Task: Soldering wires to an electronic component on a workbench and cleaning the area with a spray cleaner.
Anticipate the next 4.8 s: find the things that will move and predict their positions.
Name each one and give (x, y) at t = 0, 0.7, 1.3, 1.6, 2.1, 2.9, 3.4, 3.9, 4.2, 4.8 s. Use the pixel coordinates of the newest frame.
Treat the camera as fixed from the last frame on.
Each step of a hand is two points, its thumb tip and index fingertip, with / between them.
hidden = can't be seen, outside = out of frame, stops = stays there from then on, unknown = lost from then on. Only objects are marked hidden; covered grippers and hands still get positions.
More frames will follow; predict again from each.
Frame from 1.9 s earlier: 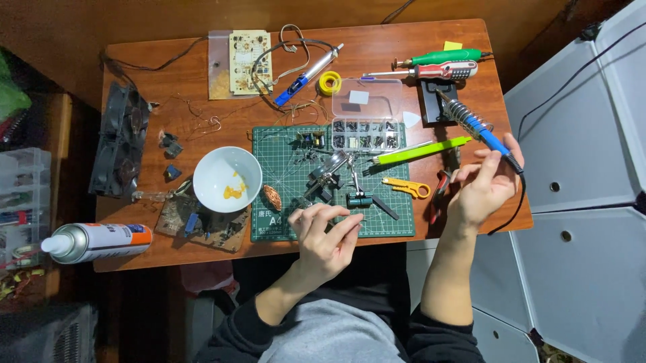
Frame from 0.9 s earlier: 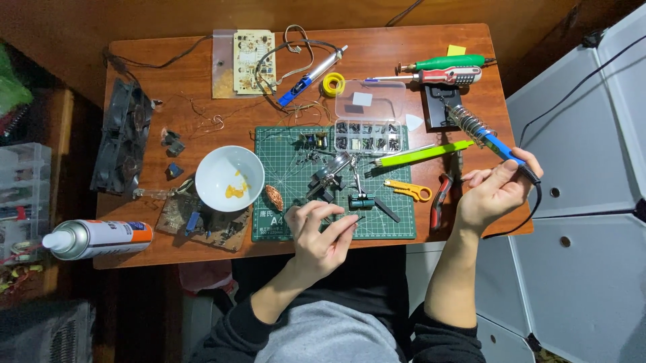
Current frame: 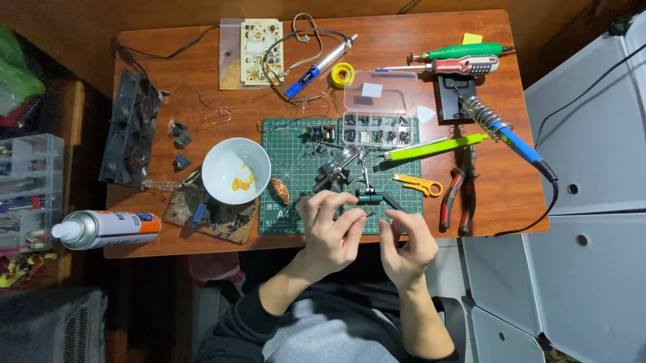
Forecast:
short black wire: (369, 213) (371, 216) (370, 216) (371, 217) (373, 218) (370, 217) (372, 222) (369, 225) (369, 226) hidden
left hand: (364, 215)/(363, 218) (366, 217)/(363, 220) (366, 217)/(362, 218) (366, 217)/(362, 219) (365, 217)/(362, 218) (366, 218)/(362, 220) (366, 223)/(361, 224) (366, 224)/(360, 224) (365, 225)/(361, 224) (352, 221)/(358, 205)
right hand: (384, 217)/(387, 210) (383, 216)/(378, 214) (379, 216)/(377, 213) (384, 215)/(377, 215) (392, 216)/(385, 213) (385, 215)/(371, 210) (387, 217)/(379, 220) (378, 224)/(370, 227) (379, 228)/(376, 230) (384, 213)/(386, 201)

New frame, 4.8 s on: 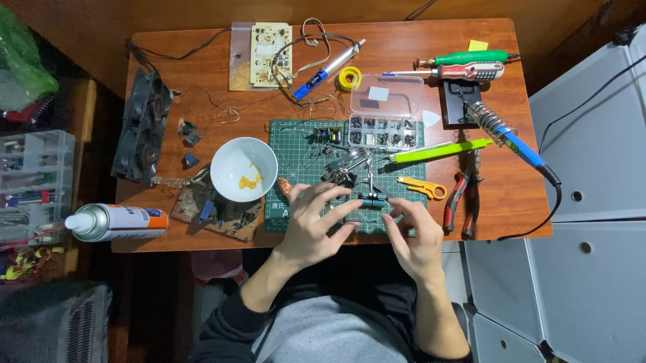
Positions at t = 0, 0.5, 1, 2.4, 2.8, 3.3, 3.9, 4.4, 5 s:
dark green capacitor: (373, 203) (375, 192) (378, 181) stops
left hand: (356, 220)/(363, 205) (358, 210)/(365, 205) (359, 211)/(365, 212) (357, 200)/(375, 191) (358, 200)/(372, 192) (361, 202)/(373, 193) stops
right hand: (387, 213)/(390, 201) (389, 197)/(389, 183) (386, 187)/(393, 180) (400, 204)/(397, 195) stops

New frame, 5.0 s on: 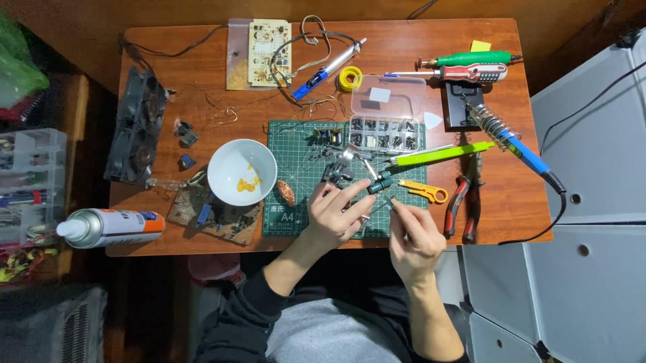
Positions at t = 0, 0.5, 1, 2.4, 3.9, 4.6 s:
left hand: (366, 206)/(375, 197) (367, 206)/(373, 199) (368, 206)/(375, 198) (367, 207)/(373, 199) (369, 205)/(372, 199) (368, 228)/(369, 213)

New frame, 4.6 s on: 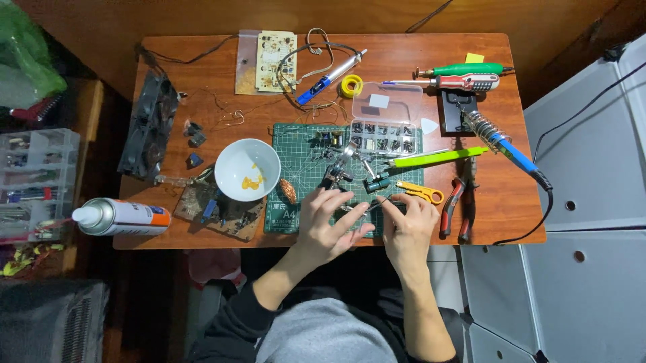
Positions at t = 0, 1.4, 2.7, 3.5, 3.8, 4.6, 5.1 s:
spray can with red straw: (125, 217) (125, 217) (342, 273) (437, 291) (437, 280) (427, 283) (423, 281)
left hand: (367, 221)/(368, 205) outside/(291, 346) (331, 305)/(319, 264) (364, 238)/(360, 225) (369, 237)/(357, 212) (373, 227)/(364, 211) (370, 224)/(363, 215)
right hand: (388, 206)/(380, 201) (319, 268)/(302, 254) (323, 303)/(349, 247) (425, 294)/(463, 261) (422, 271)/(473, 252) (404, 277)/(444, 253) (400, 274)/(439, 254)

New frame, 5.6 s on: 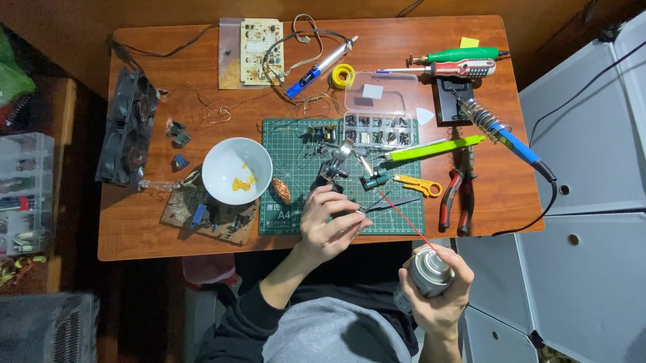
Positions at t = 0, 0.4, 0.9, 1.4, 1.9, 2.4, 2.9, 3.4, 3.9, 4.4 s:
spray can with red straw: (423, 277) (422, 276) (421, 277) (422, 278) (422, 277) (422, 277) (424, 277) (422, 278) (425, 278) (450, 291)
left hand: (370, 223)/(363, 216) (370, 223)/(363, 216) (369, 223)/(361, 216) (370, 223)/(360, 216) (369, 222)/(360, 216) (369, 223)/(359, 217) (368, 223)/(359, 217) (369, 223)/(360, 217) (369, 223)/(359, 217) (393, 293)/(380, 274)
right hand: (401, 273)/(439, 253) (398, 273)/(437, 254) (396, 273)/(434, 254) (396, 275)/(434, 257) (396, 273)/(434, 254) (396, 274)/(435, 255) (397, 273)/(437, 253) (396, 273)/(436, 253) (402, 274)/(445, 254) (421, 299)/(463, 273)

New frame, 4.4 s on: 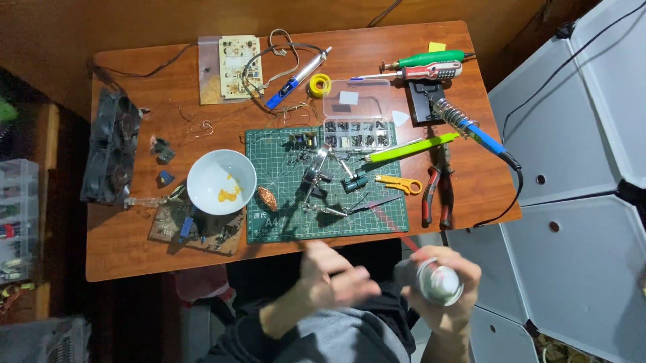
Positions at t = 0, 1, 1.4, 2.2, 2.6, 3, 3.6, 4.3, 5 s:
spray can with red straw: (432, 280) (235, 178) (257, 128) (262, 120) stops
lime green long-handled brush: (413, 147) (413, 147) (413, 147) (415, 148) (420, 145) (438, 220) (435, 268) (434, 246) (431, 243)
left hand: (378, 286)/(364, 269) (266, 194)/(232, 167) (278, 140)/(236, 115) (280, 136)/(240, 101) (252, 179)/(224, 151) (325, 242)/(313, 224) (349, 197)/(346, 186) (348, 190)/(353, 181) (349, 189)/(356, 179)
right hand: (406, 291)/(443, 262) (281, 296)/(286, 272) (293, 314)/(296, 297) (391, 165)/(389, 150) (406, 154)/(400, 148) (439, 211)/(472, 203) (421, 241)/(422, 202) (398, 212)/(400, 206) (387, 214)/(383, 207)

